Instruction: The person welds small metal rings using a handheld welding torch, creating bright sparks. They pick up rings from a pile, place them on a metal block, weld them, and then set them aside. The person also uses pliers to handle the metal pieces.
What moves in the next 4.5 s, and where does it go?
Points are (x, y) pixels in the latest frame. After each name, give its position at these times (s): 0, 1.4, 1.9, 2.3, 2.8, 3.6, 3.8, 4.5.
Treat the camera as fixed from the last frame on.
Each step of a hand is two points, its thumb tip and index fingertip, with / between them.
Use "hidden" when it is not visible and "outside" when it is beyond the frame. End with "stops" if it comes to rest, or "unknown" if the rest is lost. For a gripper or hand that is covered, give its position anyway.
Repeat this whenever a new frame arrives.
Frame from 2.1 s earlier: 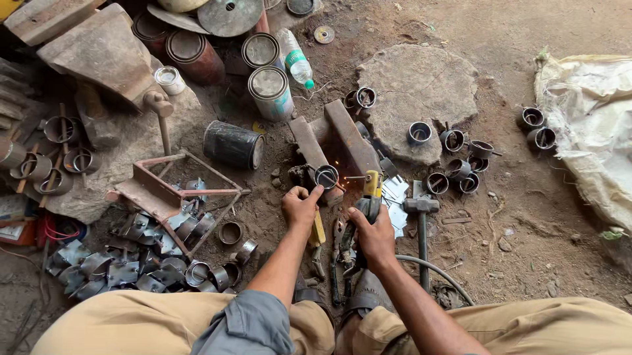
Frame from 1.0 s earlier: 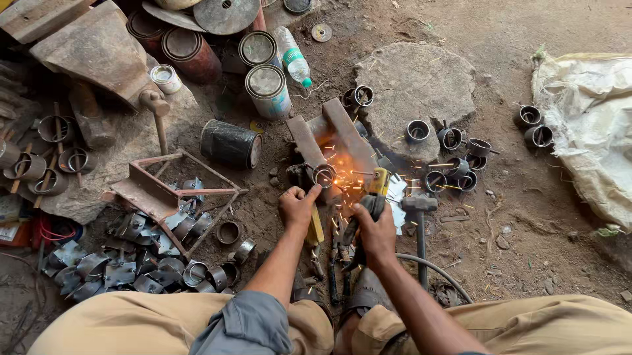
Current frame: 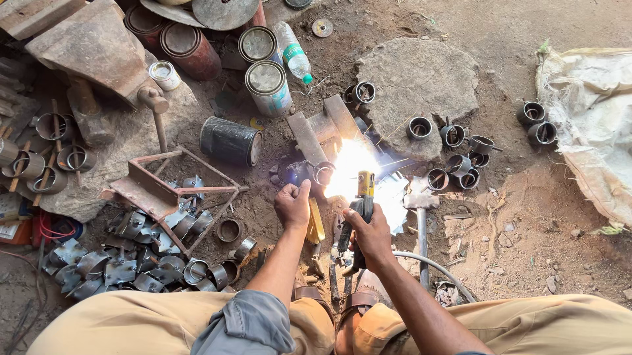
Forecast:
yellow and black welding electrode holder: (364, 197) (442, 221) (460, 259) (466, 255) (468, 275) stops
left hand: (308, 174)/(298, 198) (320, 166)/(293, 176) (280, 238)/(244, 232) (283, 247)/(262, 228) (302, 262)/(303, 228) (309, 259)/(319, 243) (314, 264)/(324, 247) (298, 251)/(316, 239)
right hand: (347, 211)/(357, 210) (421, 208)/(429, 214) (452, 239)/(458, 252) (459, 235)/(496, 248) (429, 208)/(424, 186) (347, 301)/(336, 264) (346, 298)/(336, 263) (354, 265)/(359, 258)

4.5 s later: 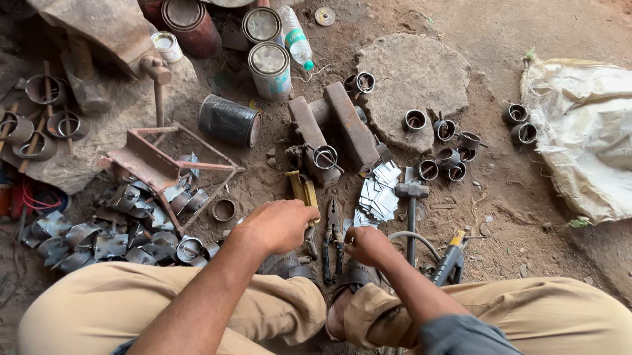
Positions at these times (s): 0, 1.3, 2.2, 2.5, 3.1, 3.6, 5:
metal ring with cross rod: (325, 157) (325, 157) (325, 157) (325, 157) (332, 152) (412, 151) hidden
dark metal pliers: (332, 235) (347, 206) (336, 185) (336, 184) (346, 177) (406, 175) (329, 221)
left hand: (298, 228)/(315, 218) (314, 236)/(314, 220) (318, 234)/(318, 216) (318, 233)/(316, 216) (313, 230)/(313, 214) (294, 231)/(298, 209) (303, 209)/(308, 190)
right hand: (345, 248)/(349, 243) (347, 220)/(351, 231) (349, 197)/(338, 181) (349, 188)/(340, 186) (358, 165)/(350, 170) (410, 159)/(402, 160) (334, 209)/(343, 191)

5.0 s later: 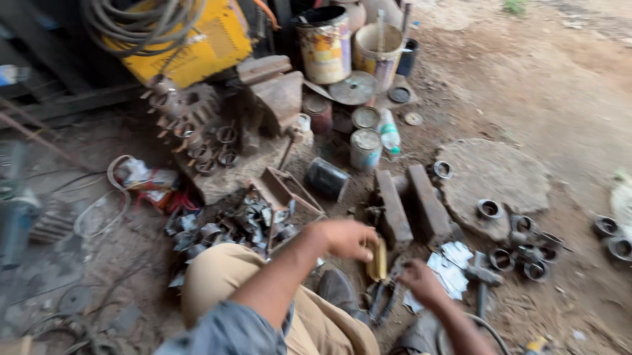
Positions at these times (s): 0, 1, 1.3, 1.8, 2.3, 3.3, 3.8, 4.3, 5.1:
metal ring with cross rod: (184, 131) (186, 132) (189, 134) (246, 125) (421, 239) (430, 254) (430, 253) (413, 266) (403, 229)
left hand: (368, 258)/(374, 245) (190, 137)/(181, 148) (186, 136)/(190, 144) (237, 140)/(242, 144) (383, 240)/(388, 246) (393, 265)/(391, 263) (396, 259)/(392, 261) (388, 267)/(382, 266) (372, 263)/(367, 258)
right hand: (393, 275)/(403, 261) (465, 277)/(463, 268) (461, 286)/(458, 271) (446, 282)/(443, 262) (439, 278)/(447, 244) (436, 279)/(432, 270) (435, 281)/(431, 272) (422, 291)/(420, 291) (411, 245)/(412, 244)

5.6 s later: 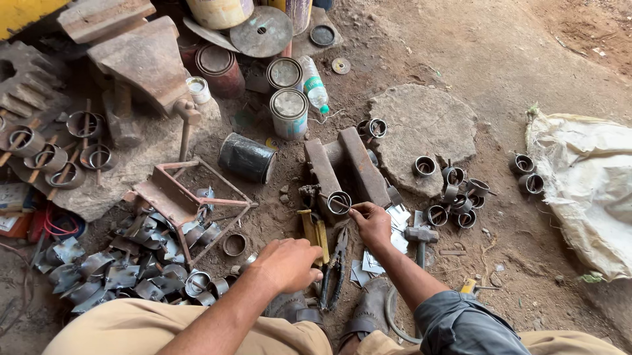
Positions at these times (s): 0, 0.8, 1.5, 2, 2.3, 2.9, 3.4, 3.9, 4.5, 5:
yellow and black welding electrode holder: (468, 288) (468, 288) (468, 288) (468, 288) (468, 288) (468, 288) (460, 303) (467, 297) (388, 233) (367, 223)
left hand: (320, 277)/(315, 259) (317, 284)/(317, 263) (305, 278)/(307, 255) (298, 280)/(301, 256) (290, 282)/(293, 259) (339, 328)/(346, 293) (339, 327)/(342, 294) (338, 314)/(338, 288) (391, 251)/(387, 252) (362, 245)/(367, 242)
right hand: (350, 212)/(351, 209) (353, 213)/(355, 207) (415, 206)/(415, 201) (441, 219)/(434, 211) (458, 208)/(455, 203) (466, 246)/(469, 254) (438, 298)/(460, 315) (440, 295)/(467, 308) (376, 258)/(388, 240) (387, 266)/(379, 243)

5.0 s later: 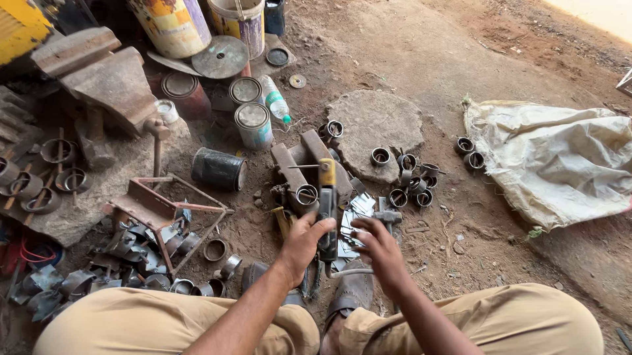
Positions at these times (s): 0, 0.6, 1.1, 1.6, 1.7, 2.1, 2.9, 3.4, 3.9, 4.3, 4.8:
yellow and black welding electrode holder: (327, 192) (362, 200) (346, 194) (345, 199) stops
left hand: (332, 222)/(336, 221) (322, 226)/(313, 216) (314, 236)/(300, 206) (317, 242)/(307, 210) (317, 241)/(306, 210) (315, 242)/(305, 210) (313, 240)/(304, 209) (313, 241)/(304, 209) (311, 241)/(304, 210) (311, 240)/(303, 209) (311, 237)/(307, 213)
right hand: (357, 239)/(349, 223) (348, 218)/(351, 221) (335, 214)/(341, 222) (335, 223)/(340, 231) stops

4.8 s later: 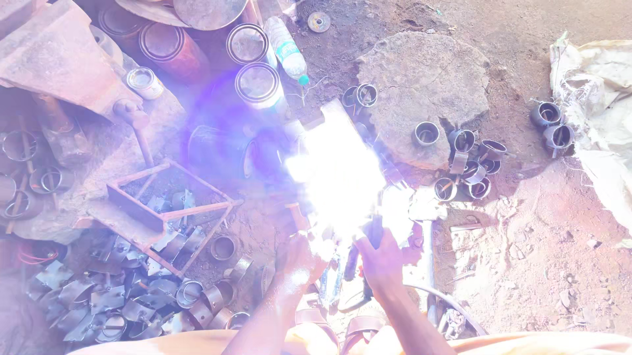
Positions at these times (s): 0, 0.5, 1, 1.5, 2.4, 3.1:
yellow and black welding electrode holder: (372, 219) (370, 218) (374, 215) (370, 216) (394, 207) (403, 200)
left hand: (331, 241)/(328, 211) (329, 243)/(323, 209) (330, 242)/(324, 205) (328, 242)/(322, 205) (321, 241)/(323, 207) (314, 201)/(313, 208)
right hand: (354, 232)/(361, 236) (354, 234)/(360, 239) (358, 231)/(363, 236) (354, 231)/(361, 239) (372, 220)/(377, 222) (377, 215)/(383, 218)

